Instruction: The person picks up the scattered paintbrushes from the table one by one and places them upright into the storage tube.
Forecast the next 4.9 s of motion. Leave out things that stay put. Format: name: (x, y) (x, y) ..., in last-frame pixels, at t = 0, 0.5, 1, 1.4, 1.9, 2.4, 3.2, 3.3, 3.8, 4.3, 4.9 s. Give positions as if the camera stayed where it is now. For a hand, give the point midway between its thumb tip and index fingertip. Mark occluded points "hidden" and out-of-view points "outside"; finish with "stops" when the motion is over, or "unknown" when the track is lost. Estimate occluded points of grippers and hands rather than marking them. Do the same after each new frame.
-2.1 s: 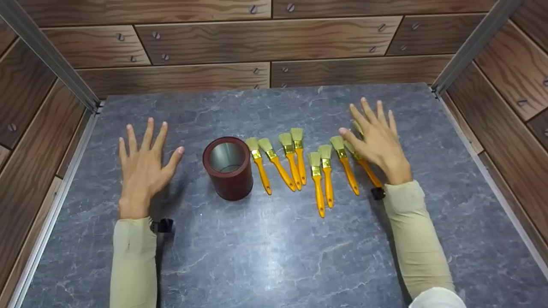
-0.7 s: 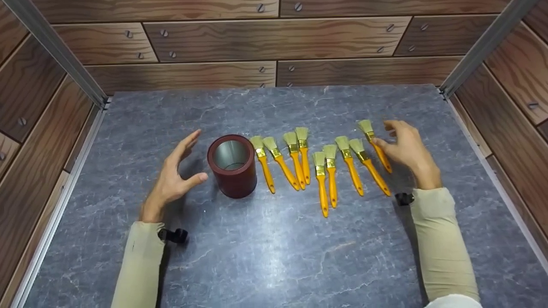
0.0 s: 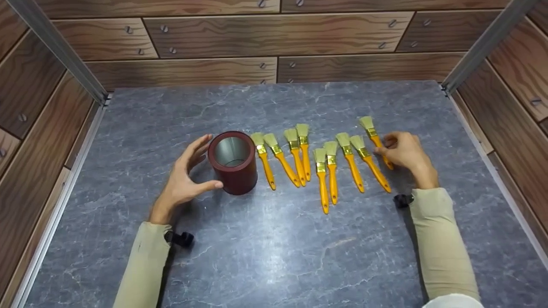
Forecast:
orange-handled paintbrush: (376, 142) (378, 143) (375, 141) (371, 138) (358, 127) (339, 118) (280, 106) (272, 108) (242, 115) (226, 137) (229, 152)
right hand: (383, 149) (383, 152) (382, 152) (379, 148) (364, 140) (342, 135) (287, 127) (280, 128) (251, 134) (240, 139) (256, 137)

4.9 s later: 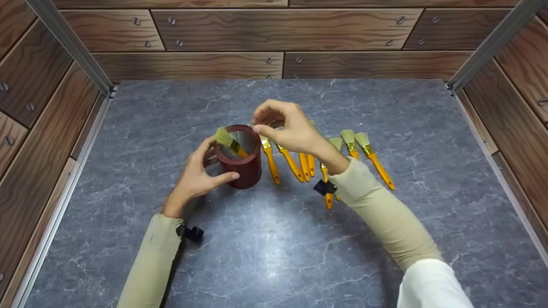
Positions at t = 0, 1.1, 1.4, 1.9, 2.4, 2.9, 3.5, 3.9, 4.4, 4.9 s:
orange-handled paintbrush: (374, 159) (374, 159) (374, 159) (374, 159) (374, 159) (373, 160) (375, 159) (376, 147) (361, 130) (339, 113)
right hand: (262, 131) (342, 133) (358, 139) (374, 154) (381, 165) (381, 168) (380, 168) (380, 156) (364, 142) (343, 128)

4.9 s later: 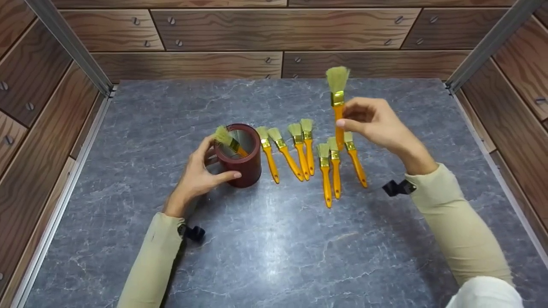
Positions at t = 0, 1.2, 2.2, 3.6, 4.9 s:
orange-handled paintbrush: (338, 110) (270, 97) (236, 102) (232, 151) (232, 151)
right hand: (342, 126) (277, 115) (244, 117) (282, 114) (350, 141)

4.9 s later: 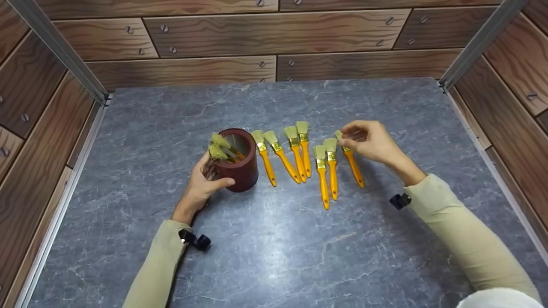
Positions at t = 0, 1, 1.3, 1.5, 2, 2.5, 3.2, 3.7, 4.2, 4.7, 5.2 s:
orange-handled paintbrush: (350, 157) (350, 157) (351, 158) (351, 157) (350, 156) (355, 133) (343, 121) (322, 113) (295, 104) (271, 97) (247, 100)
right hand: (346, 142) (356, 164) (357, 166) (357, 166) (356, 165) (361, 145) (347, 135) (326, 128) (301, 120) (277, 113) (255, 115)

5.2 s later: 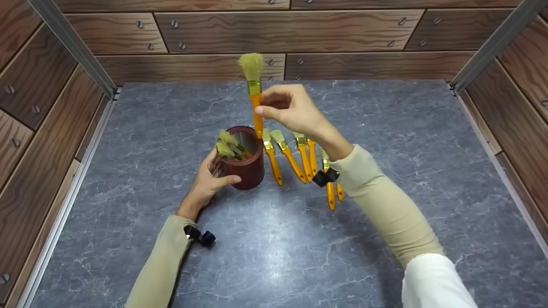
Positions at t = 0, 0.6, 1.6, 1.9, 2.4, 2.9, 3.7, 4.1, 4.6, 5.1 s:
orange-handled paintbrush: (256, 98) (242, 107) (236, 142) stops
orange-handled paintbrush: (340, 190) (340, 190) (340, 190) (340, 190) (340, 190) (340, 190) (340, 190) (340, 190) (340, 190) (342, 165)
right hand: (264, 114) (251, 120) (248, 124) (258, 126) (287, 134) (312, 147) (337, 168) (343, 177) stops

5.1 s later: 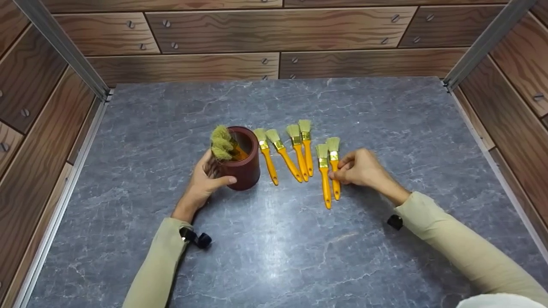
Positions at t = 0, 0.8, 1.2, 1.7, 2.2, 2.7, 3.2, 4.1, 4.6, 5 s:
orange-handled paintbrush: (335, 167) (338, 164) (342, 150) (336, 135) (321, 121) (301, 112) (285, 103) (244, 102) (236, 115) (235, 113)
right hand: (341, 177) (344, 174) (347, 162) (339, 150) (325, 136) (307, 129) (291, 120) (251, 119) (246, 127) (244, 128)

